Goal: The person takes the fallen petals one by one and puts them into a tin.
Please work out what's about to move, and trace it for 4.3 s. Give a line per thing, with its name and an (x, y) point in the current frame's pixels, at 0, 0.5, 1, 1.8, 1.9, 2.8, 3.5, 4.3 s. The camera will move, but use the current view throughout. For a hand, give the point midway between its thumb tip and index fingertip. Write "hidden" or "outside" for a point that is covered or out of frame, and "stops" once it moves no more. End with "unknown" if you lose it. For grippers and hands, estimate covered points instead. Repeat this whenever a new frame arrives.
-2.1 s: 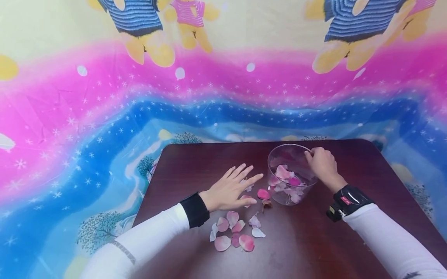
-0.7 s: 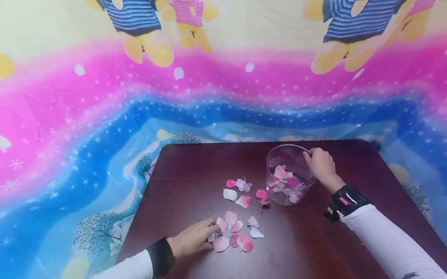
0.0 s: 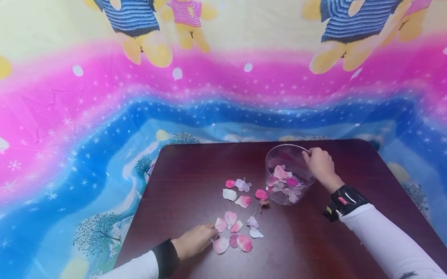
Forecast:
crumpled white petal: (212, 239) (213, 233) (217, 218) (229, 198) (231, 196) (252, 184) hidden hidden
left hand: (215, 241) (213, 234) (219, 219) (232, 200) (234, 198) (256, 184) (280, 169) (293, 172)

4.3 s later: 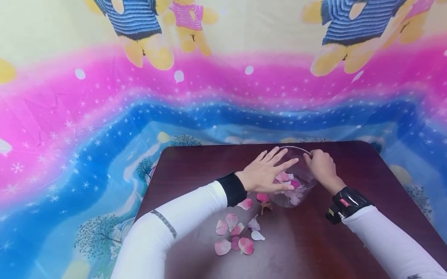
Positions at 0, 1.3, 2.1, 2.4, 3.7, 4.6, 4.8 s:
ruffled lilac petal: (244, 187) (244, 187) (247, 191) (247, 197) (248, 182) (252, 177) (257, 175)
left hand: (295, 174) (254, 176) (248, 191) (247, 196) (248, 181) (255, 175) (259, 172)

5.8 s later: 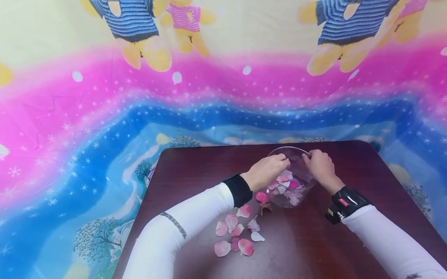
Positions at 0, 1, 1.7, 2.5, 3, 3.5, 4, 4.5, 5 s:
small deep pink petal: (232, 188) (232, 188) (232, 188) (232, 188) hidden hidden hidden hidden (226, 171)
left hand: (284, 169) (274, 164) unknown

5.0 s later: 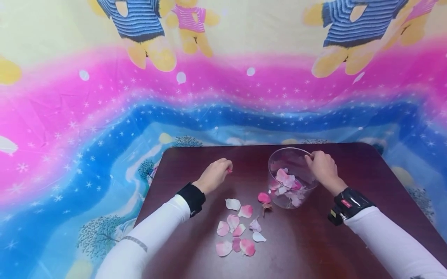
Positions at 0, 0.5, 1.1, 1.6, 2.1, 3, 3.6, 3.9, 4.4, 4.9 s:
small deep pink petal: (228, 171) (239, 167) (258, 166) (279, 166) hidden hidden (273, 189) stops
left hand: (230, 172) (240, 169) (260, 168) (279, 168) (302, 183) (291, 178) (268, 176) (256, 182) (238, 206) (227, 225)

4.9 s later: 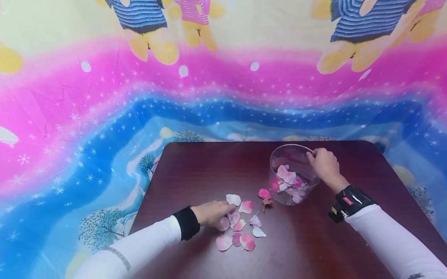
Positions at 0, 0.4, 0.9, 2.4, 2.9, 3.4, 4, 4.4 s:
pale pink petal: (223, 224) (223, 225) (224, 214) (288, 165) (281, 173) stops
left hand: (228, 221) (221, 227) (221, 217) (286, 167) (296, 172) unknown

